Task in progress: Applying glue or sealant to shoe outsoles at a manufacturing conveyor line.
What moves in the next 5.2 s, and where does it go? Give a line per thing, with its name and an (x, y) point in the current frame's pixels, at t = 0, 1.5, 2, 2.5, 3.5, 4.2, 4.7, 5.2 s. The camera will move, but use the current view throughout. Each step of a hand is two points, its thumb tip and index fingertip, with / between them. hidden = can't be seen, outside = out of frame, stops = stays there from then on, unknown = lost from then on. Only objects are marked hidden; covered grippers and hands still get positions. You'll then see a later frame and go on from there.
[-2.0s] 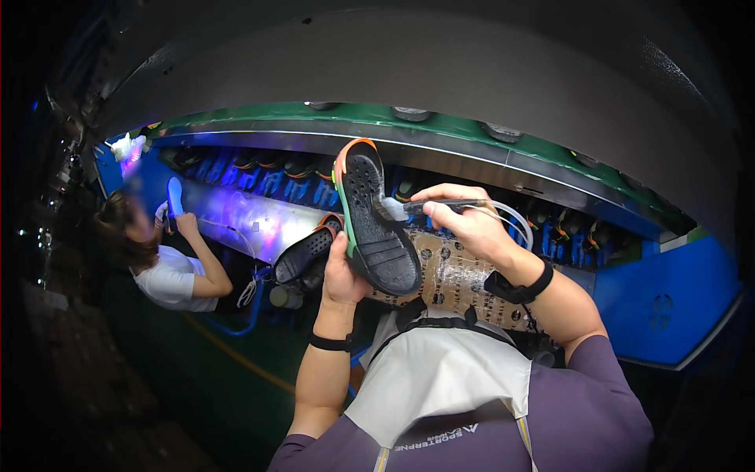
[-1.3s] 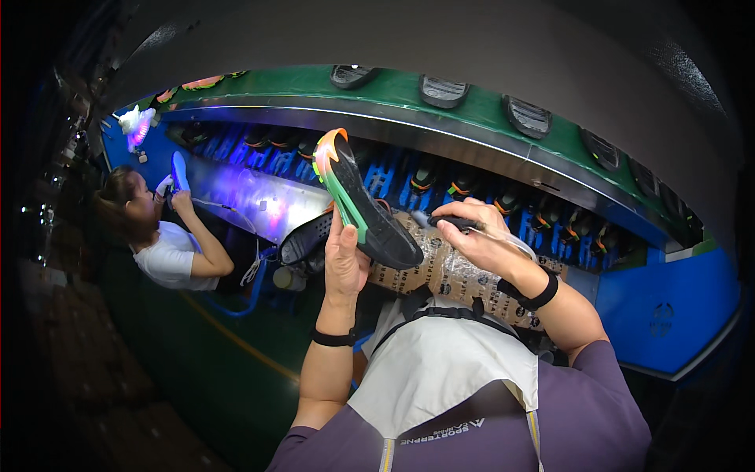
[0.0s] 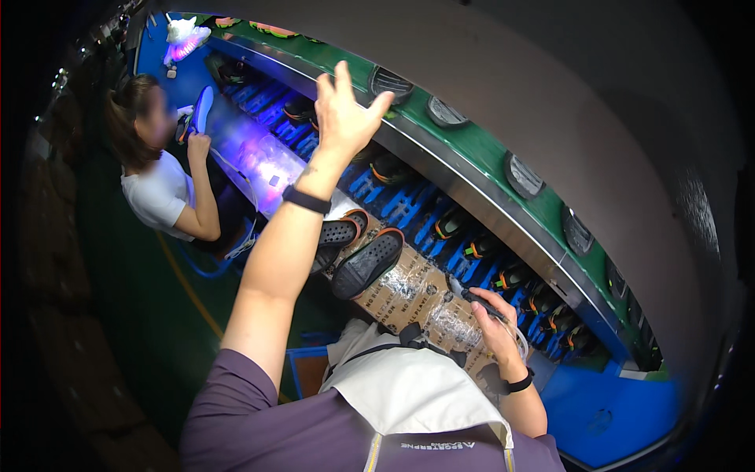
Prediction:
glue brush with feed tube: (474, 297) (493, 279) (471, 274) (444, 248) (451, 256) (438, 280) (418, 286) (417, 312)
black outsole with orange and green trim: hidden (327, 73) (378, 228) (414, 274) (410, 267) (402, 260) (361, 227) (368, 204)
left hand: (387, 99)/(345, 64) (332, 78)/(316, 76) (374, 223)/(394, 208) (366, 243)/(413, 233) (359, 237)/(410, 221) (356, 228)/(406, 219) (311, 202)/(393, 200) (301, 173)/(409, 172)
right hand: (473, 305)/(473, 292) (494, 284)/(493, 275) (478, 279)/(474, 267) (445, 257)/(438, 242) (454, 278)/(451, 255) (437, 295)/(435, 279) (415, 311)/(413, 294) (433, 333)/(419, 316)

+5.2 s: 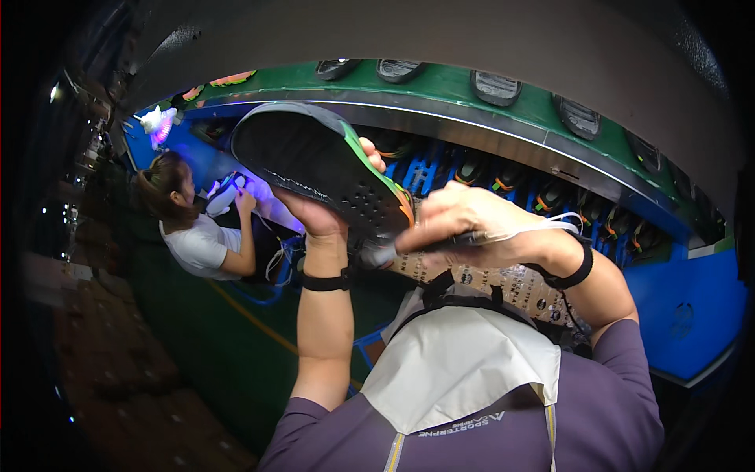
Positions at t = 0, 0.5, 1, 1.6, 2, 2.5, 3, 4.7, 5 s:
glue brush with feed tube: (403, 249) (421, 242) (421, 223) (486, 197) (434, 188) (413, 213) (391, 162) (383, 253) (391, 240)
black outsole with orange and green trim: (323, 172) (411, 152) (430, 159) (409, 254) (405, 216) (393, 197) (397, 209) (310, 170) (313, 157)
left hand: (261, 172)/(345, 131) (352, 104)/(418, 111) (419, 111)/(436, 146) (377, 239)/(418, 252) (384, 225)/(419, 211) (375, 209)/(406, 191) (369, 214)/(402, 189) (279, 197)/(342, 159) (276, 187)/(349, 152)
right hand: (430, 266)/(405, 252) (442, 255)/(411, 241) (444, 238)/(416, 233) (488, 198)/(482, 192) (435, 191)/(431, 186) (406, 217)/(403, 203) (392, 177)/(384, 155) (402, 274)/(375, 260) (405, 256)/(381, 237)

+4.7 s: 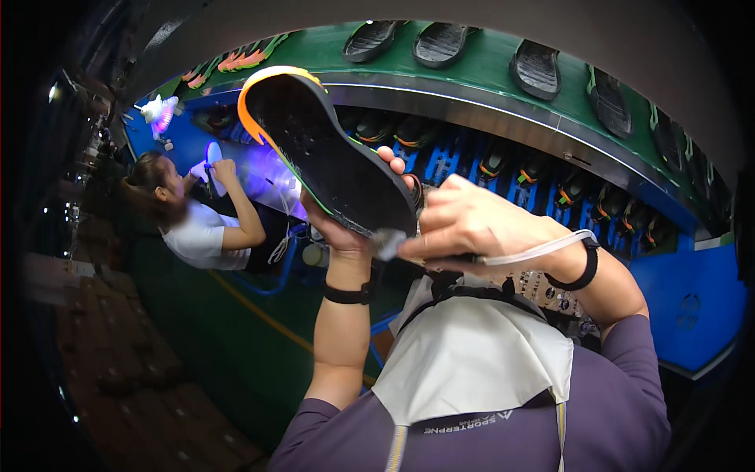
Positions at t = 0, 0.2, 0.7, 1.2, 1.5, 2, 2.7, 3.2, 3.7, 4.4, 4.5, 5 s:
glue brush with feed tube: (415, 250) (424, 236) (432, 217) (445, 202) (464, 153) (449, 211) (452, 187) (461, 192) (467, 212) (473, 222) (475, 223) (468, 220)
black outsole with orange and green trim: (329, 157) (323, 145) (417, 136) (440, 141) (423, 142) (405, 152) (382, 168) (345, 185) (364, 207) (350, 207) stops
left hand: (293, 189)/(365, 146) (291, 177)/(373, 137) (375, 132)/(423, 139) (405, 125)/(434, 135) (378, 152)/(433, 153) (368, 175)/(417, 163) (363, 199)/(392, 178) (324, 209)/(361, 188) (339, 212)/(369, 212) (329, 218)/(323, 206) (327, 215)/(323, 209) (338, 216)/(338, 218)
right hand: (436, 273)/(408, 259) (439, 253)/(413, 233) (462, 237)/(431, 222) (468, 226)/(441, 204) (472, 171)/(462, 150) (454, 232)/(435, 215) (452, 194)/(447, 183) (462, 197)/(458, 188) (468, 216)/(467, 205) (476, 229)/(473, 218) (479, 230)/(477, 219) (472, 227)/(470, 215)

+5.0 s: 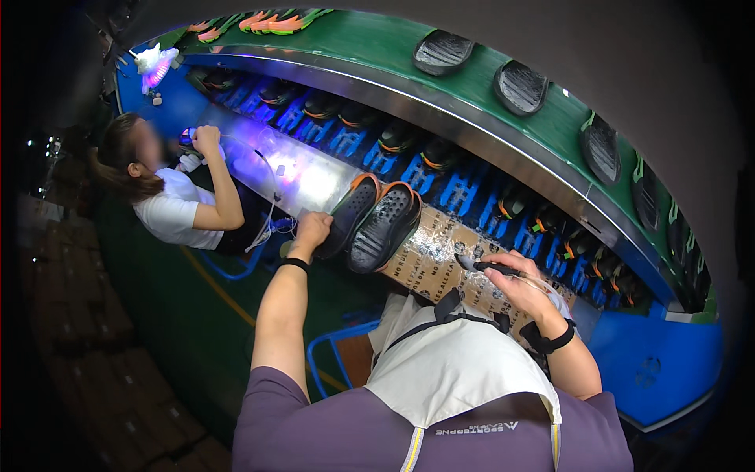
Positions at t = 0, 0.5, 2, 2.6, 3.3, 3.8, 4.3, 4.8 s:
glue brush with feed tube: (485, 265) (499, 253) (522, 230) (453, 204) (461, 260) (449, 236) (444, 256) (439, 266)
black outsole with orange and green trim: hidden hidden (368, 173) (438, 243) (426, 227) (438, 247) (413, 232) (365, 198)
left hand: (331, 218)/(330, 220) (323, 118)/(325, 114) (331, 151)/(363, 138) (380, 206)/(425, 184) (368, 201)/(425, 183) (382, 213)/(433, 197) (350, 199)/(410, 178) (303, 181)/(384, 143)
right hand: (488, 274)/(486, 261) (499, 260)/(499, 249) (527, 234)/(521, 224) (458, 215)/(451, 199) (458, 273)/(457, 255) (451, 253)/(441, 227) (444, 270)/(434, 255) (439, 287)/(436, 269)

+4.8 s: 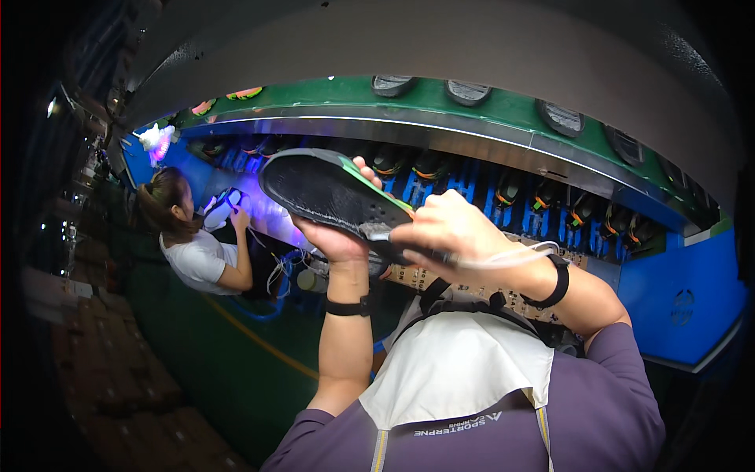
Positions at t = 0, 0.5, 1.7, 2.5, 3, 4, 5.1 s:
glue brush with feed tube: (403, 240) (408, 228) (490, 209) (430, 177) (420, 235) (378, 226) (404, 274)
black outsole with orange and green trim: (340, 204) (316, 182) (416, 252) (416, 223) (388, 198) (364, 194) (316, 172)
left hand: (289, 202)/(343, 158) (257, 170)/(327, 125) (375, 236)/(416, 248) (390, 230)/(427, 215) (363, 216)/(398, 194) (344, 220)/(380, 194) (286, 197)/(347, 161)
right hand: (410, 259)/(399, 241) (425, 248)/(400, 226) (490, 214)/(485, 207) (418, 179)/(419, 172) (419, 246)/(410, 233) (383, 239)/(365, 225) (421, 282)/(394, 268)

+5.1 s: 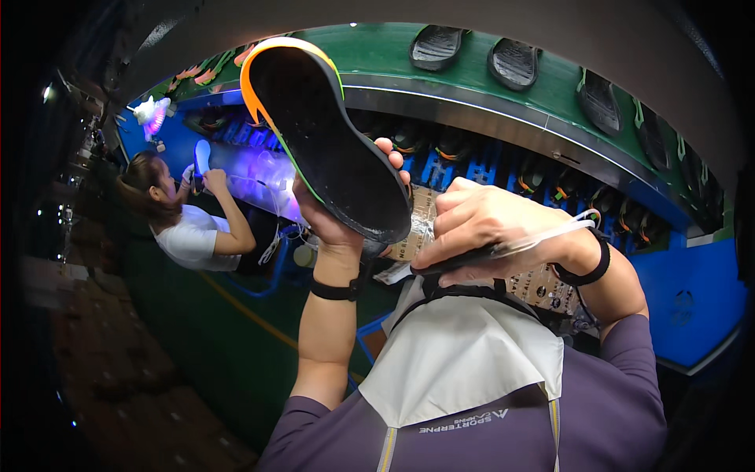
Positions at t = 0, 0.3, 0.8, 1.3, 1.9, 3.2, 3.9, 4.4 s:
glue brush with feed tube: (427, 267) (443, 238) (446, 244) (456, 121) (449, 172) (458, 193) (481, 195) (484, 189)
black outsole with orange and green trim: (326, 144) (374, 132) (426, 160) (412, 180) (398, 176) (336, 77) (364, 47) (364, 47)
left hand: (288, 172)/(362, 132) (318, 153)/(396, 132) (387, 143)/(421, 146) (371, 173)/(428, 173) (373, 201)/(399, 173) (300, 76)/(350, 65) (342, 41)/(339, 30) (273, 60)/(258, 63)
right hand: (444, 276)/(416, 260) (455, 265)/(426, 247) (459, 250)/(429, 240) (458, 146)/(453, 123) (448, 177)/(443, 165) (460, 200)/(456, 189) (481, 200)/(479, 190) (485, 193)/(484, 185)

